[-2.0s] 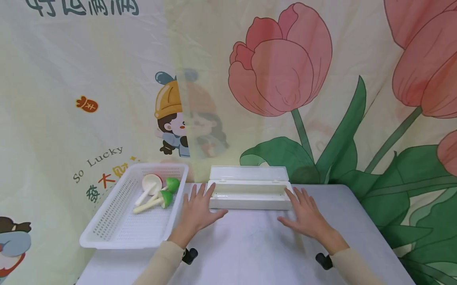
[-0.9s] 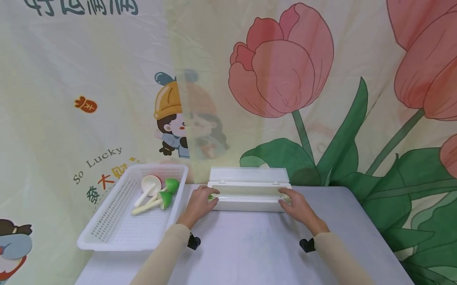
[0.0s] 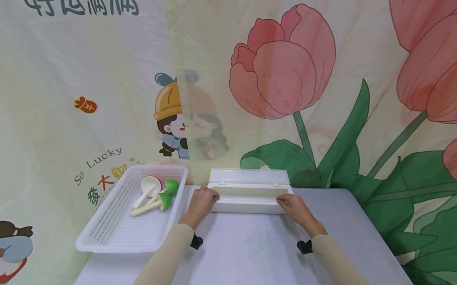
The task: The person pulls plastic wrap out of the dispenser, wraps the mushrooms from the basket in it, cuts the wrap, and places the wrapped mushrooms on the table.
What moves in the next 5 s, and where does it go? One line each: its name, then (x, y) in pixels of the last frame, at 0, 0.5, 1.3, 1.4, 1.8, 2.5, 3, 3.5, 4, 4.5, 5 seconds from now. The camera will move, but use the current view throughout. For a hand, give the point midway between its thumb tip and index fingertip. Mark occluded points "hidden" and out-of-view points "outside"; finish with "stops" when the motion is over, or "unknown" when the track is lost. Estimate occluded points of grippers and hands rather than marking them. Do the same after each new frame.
clear plastic wrap: (248, 199) (248, 198) (249, 199) (249, 199) (249, 198) (249, 194) (250, 195) (250, 196) (251, 194) (251, 191) (252, 187)
left hand: (217, 199) (216, 198) (221, 199) (221, 199) (220, 197) (220, 192) (219, 195) (220, 196) (219, 193) (219, 188) (217, 181)
right hand: (276, 202) (276, 201) (277, 199) (277, 200) (277, 199) (276, 194) (280, 199) (282, 197) (283, 193) (284, 189) (287, 181)

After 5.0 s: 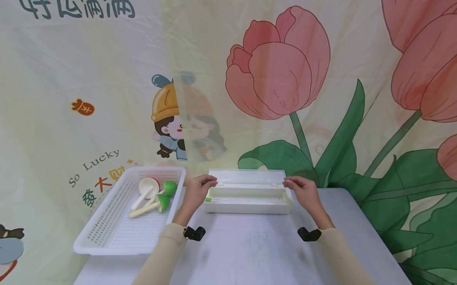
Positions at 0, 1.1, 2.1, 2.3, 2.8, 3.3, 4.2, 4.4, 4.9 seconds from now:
clear plastic wrap: (249, 188) (250, 183) (252, 178) (252, 185) (251, 212) (252, 230) (252, 240) stops
left hand: (215, 181) (214, 175) (208, 167) (208, 180) (208, 220) (213, 253) (209, 281) outside outside
right hand: (285, 181) (290, 175) (300, 166) (302, 176) (298, 214) (293, 243) (294, 275) (298, 278) (301, 265)

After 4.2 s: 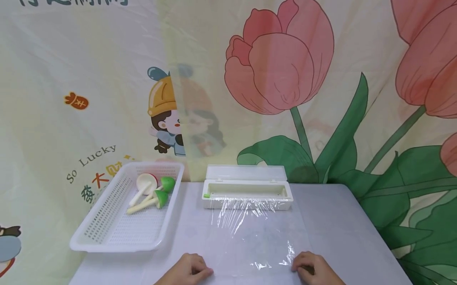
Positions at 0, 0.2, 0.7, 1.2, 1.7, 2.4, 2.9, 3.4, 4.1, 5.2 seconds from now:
green-capped toy mushroom: (152, 202) (152, 202) (152, 202) (152, 202) (152, 202) (152, 202) (152, 202) (152, 202) (153, 201) (147, 192)
left hand: (208, 278) outside (205, 282) (207, 251) (217, 234) (189, 195) (166, 179) (153, 186) (145, 204) (141, 197)
right hand: (293, 272) (297, 275) (300, 263) (288, 239) (279, 238) (276, 242) stops

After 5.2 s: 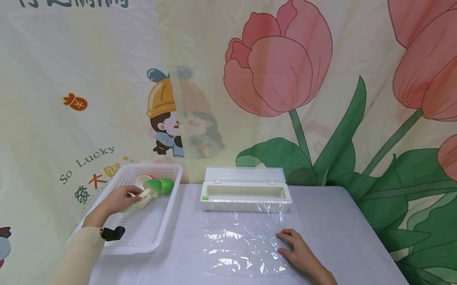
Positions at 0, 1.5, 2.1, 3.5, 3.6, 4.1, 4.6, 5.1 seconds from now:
green-capped toy mushroom: (146, 192) (201, 190) (231, 212) (253, 247) stops
clear plastic wrap: (248, 241) (248, 241) (248, 241) (248, 241) (248, 241) (249, 238) (249, 235) (248, 232)
left hand: (139, 198) (199, 193) (227, 217) (248, 250) (248, 249) (248, 249) (249, 250) (251, 252)
right hand: (274, 244) (275, 243) (274, 243) (289, 267) (291, 272) (292, 281) (290, 261) (278, 238)

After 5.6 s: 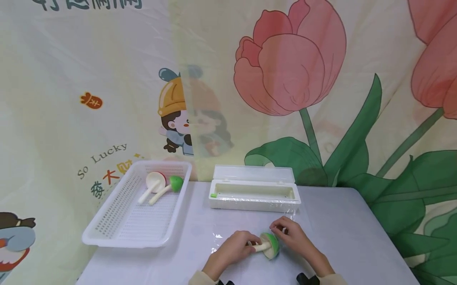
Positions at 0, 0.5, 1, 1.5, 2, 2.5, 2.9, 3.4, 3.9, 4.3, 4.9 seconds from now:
green-capped toy mushroom: (263, 246) (262, 246) (260, 246) (257, 247) (256, 246) (258, 245) (259, 245) (258, 245) (258, 238) (258, 232) (256, 226)
left hand: (257, 250) (257, 248) (247, 243) (232, 272) (227, 254) (237, 233) (237, 231) (239, 250) (240, 244) (240, 242) (241, 235)
right hand: (270, 230) (270, 227) (267, 239) (268, 239) (267, 238) (268, 237) (266, 236) (266, 234) (264, 225) (271, 220) (264, 226)

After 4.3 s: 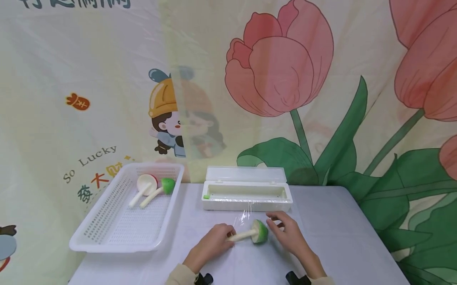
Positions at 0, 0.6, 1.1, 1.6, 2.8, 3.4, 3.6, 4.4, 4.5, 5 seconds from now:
green-capped toy mushroom: (251, 233) (247, 226) (242, 216) (240, 223) (227, 228) stops
clear plastic wrap: (247, 222) (245, 220) (241, 214) (239, 217) (227, 221) stops
left hand: (233, 243) (234, 236) (228, 225) (226, 226) (207, 197) stops
right hand: (264, 220) (257, 226) (251, 214) (252, 217) (219, 196) (209, 196) (207, 197) (209, 198) (210, 199) (213, 198)

